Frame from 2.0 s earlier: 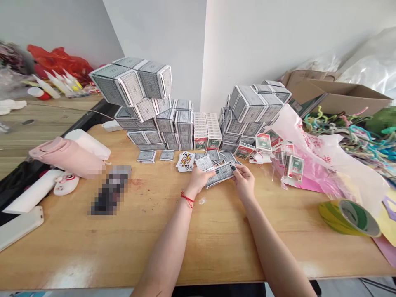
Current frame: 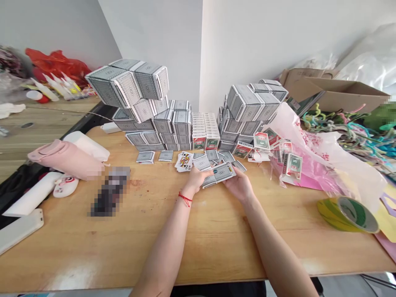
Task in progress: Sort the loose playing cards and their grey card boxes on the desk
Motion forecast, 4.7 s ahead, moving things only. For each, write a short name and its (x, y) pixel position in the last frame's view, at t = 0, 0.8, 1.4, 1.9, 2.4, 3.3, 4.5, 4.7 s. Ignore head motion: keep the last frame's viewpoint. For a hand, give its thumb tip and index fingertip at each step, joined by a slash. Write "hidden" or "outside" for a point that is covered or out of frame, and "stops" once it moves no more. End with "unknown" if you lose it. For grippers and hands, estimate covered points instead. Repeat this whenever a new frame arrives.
black-suit face card with grey back: (185, 161) (185, 161) (185, 161) (185, 161) (185, 161) (186, 159) (225, 167) (226, 166)
left hand: (217, 171)/(213, 163) (218, 173)/(215, 165) (219, 173)/(216, 167) (220, 176)/(217, 169) (216, 170)/(217, 165) (191, 162)/(185, 155) (211, 169)/(212, 158) (205, 168)/(208, 158)
right hand: (232, 166)/(225, 164) (227, 169)/(218, 166) (226, 170)/(225, 178) (228, 170)/(233, 183) (231, 170)/(237, 183) (230, 167)/(233, 180) (235, 164)/(232, 175) (237, 164)/(235, 174)

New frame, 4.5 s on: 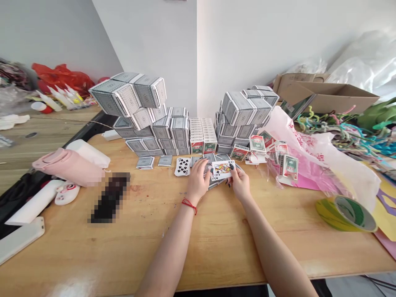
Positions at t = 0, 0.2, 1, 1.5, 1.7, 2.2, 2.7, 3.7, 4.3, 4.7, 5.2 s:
grey folded playing-card assembly: (215, 182) (214, 182) (218, 183) (210, 158) (207, 156) (204, 156) (205, 156) (198, 175) (197, 180) (199, 180) (201, 181)
black-suit face card with grey back: (223, 170) (223, 169) (234, 165) (243, 159) (234, 162) (225, 167) (225, 169) (218, 175) (216, 180) stops
second face playing card: (224, 165) (225, 165) (237, 161) (250, 158) hidden hidden hidden (230, 164) stops
left hand: (209, 172)/(210, 161) (204, 171)/(206, 162) (209, 173)/(207, 164) (205, 169)/(198, 163) (201, 167)/(193, 165) (199, 165)/(191, 164) (202, 166)/(194, 164) (191, 161)/(194, 155) (188, 160)/(192, 164) (192, 159)/(198, 166) (196, 161)/(200, 167)
right hand: (232, 167)/(230, 177) (235, 166)/(233, 177) (242, 166)/(242, 170) (247, 167)/(251, 170) (236, 169)/(241, 166) (228, 175)/(233, 166) (225, 175)/(232, 169) (223, 176)/(222, 170) (216, 180)/(219, 178) stops

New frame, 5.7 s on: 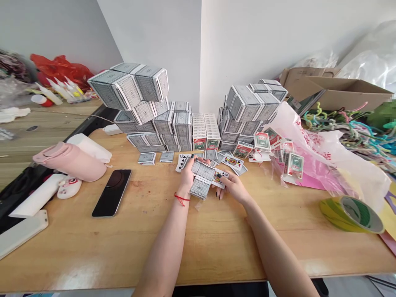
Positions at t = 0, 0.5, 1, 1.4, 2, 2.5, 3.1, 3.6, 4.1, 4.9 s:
grey folded playing-card assembly: (202, 177) (206, 179) (206, 179) (206, 180) (208, 181) (215, 156) (219, 163) (220, 167) stops
black-suit face card with grey back: (218, 177) (220, 179) (221, 177) (222, 178) (223, 177) (234, 166) (233, 170) (235, 173) stops
left hand: (196, 157)/(202, 162) (201, 159)/(208, 163) (199, 158)/(204, 165) (201, 158)/(209, 165) (203, 159)/(210, 164) (203, 164)/(203, 152) (210, 169)/(209, 160) (214, 173)/(214, 166) (215, 174)/(213, 168) (214, 175)/(211, 168)
right hand: (218, 176)/(218, 178) (218, 177)/(220, 183) (219, 176)/(221, 179) (218, 176)/(219, 180) (219, 176)/(222, 180) (238, 170)/(234, 163) (236, 167)/(233, 161) (233, 170)/(233, 169) (233, 171)/(232, 171) (236, 172)/(234, 170)

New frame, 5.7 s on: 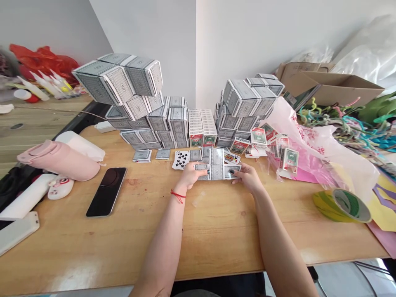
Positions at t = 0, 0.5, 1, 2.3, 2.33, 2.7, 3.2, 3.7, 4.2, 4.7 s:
right hand: (231, 172)/(233, 168) (230, 172)/(232, 169) (229, 170)/(230, 167) (227, 169)/(225, 166) (227, 169)/(225, 166) (226, 169)/(225, 166) (226, 169)/(223, 165) (225, 169)/(223, 166) stops

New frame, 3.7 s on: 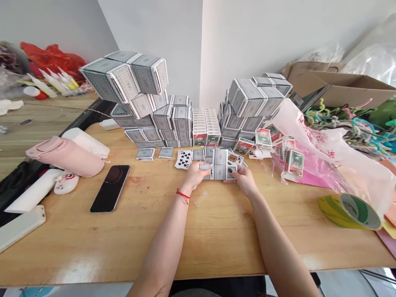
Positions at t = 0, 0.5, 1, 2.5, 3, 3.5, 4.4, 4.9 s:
grey folded playing-card assembly: (218, 165) (218, 165) (218, 165) (210, 162) (208, 162) (194, 171) (207, 161) (212, 161)
black-suit face card with grey back: (232, 172) (232, 172) (231, 171) (245, 165) (241, 161) (235, 166) (239, 168) (236, 169)
left hand: (212, 172)/(210, 166) (213, 172)/(210, 166) (215, 172)/(210, 165) (209, 169)/(204, 162) (206, 172)/(203, 167) (196, 170)/(192, 173) (205, 172)/(201, 167) (207, 169)/(203, 161)
right hand: (228, 170)/(226, 166) (227, 172)/(227, 168) (229, 171)/(227, 169) (245, 164)/(247, 164) (246, 163)/(246, 161) (239, 167)/(242, 167) (245, 170)/(246, 172) (239, 170)/(238, 167)

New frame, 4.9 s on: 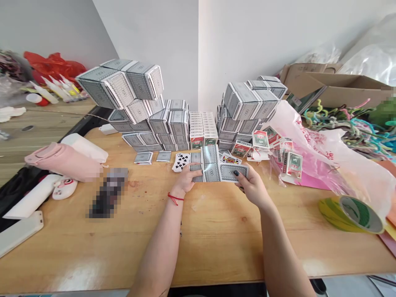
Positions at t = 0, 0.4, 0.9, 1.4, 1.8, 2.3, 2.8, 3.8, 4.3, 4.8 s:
grey folded playing-card assembly: (210, 164) (212, 167) (215, 167) stops
left hand: (205, 173)/(201, 165) (209, 174)/(204, 165) (210, 173)/(206, 166) (211, 174)/(207, 168) (210, 173)/(206, 166) (210, 173)/(207, 166) (210, 173)/(209, 167) (211, 174)/(209, 164) stops
right hand: (236, 173)/(235, 170) (233, 171)/(232, 171) (226, 170)/(227, 175) (225, 172)/(228, 178) (227, 173)/(233, 178) (227, 172)/(232, 177) (227, 173)/(233, 177) (222, 175)/(227, 179) stops

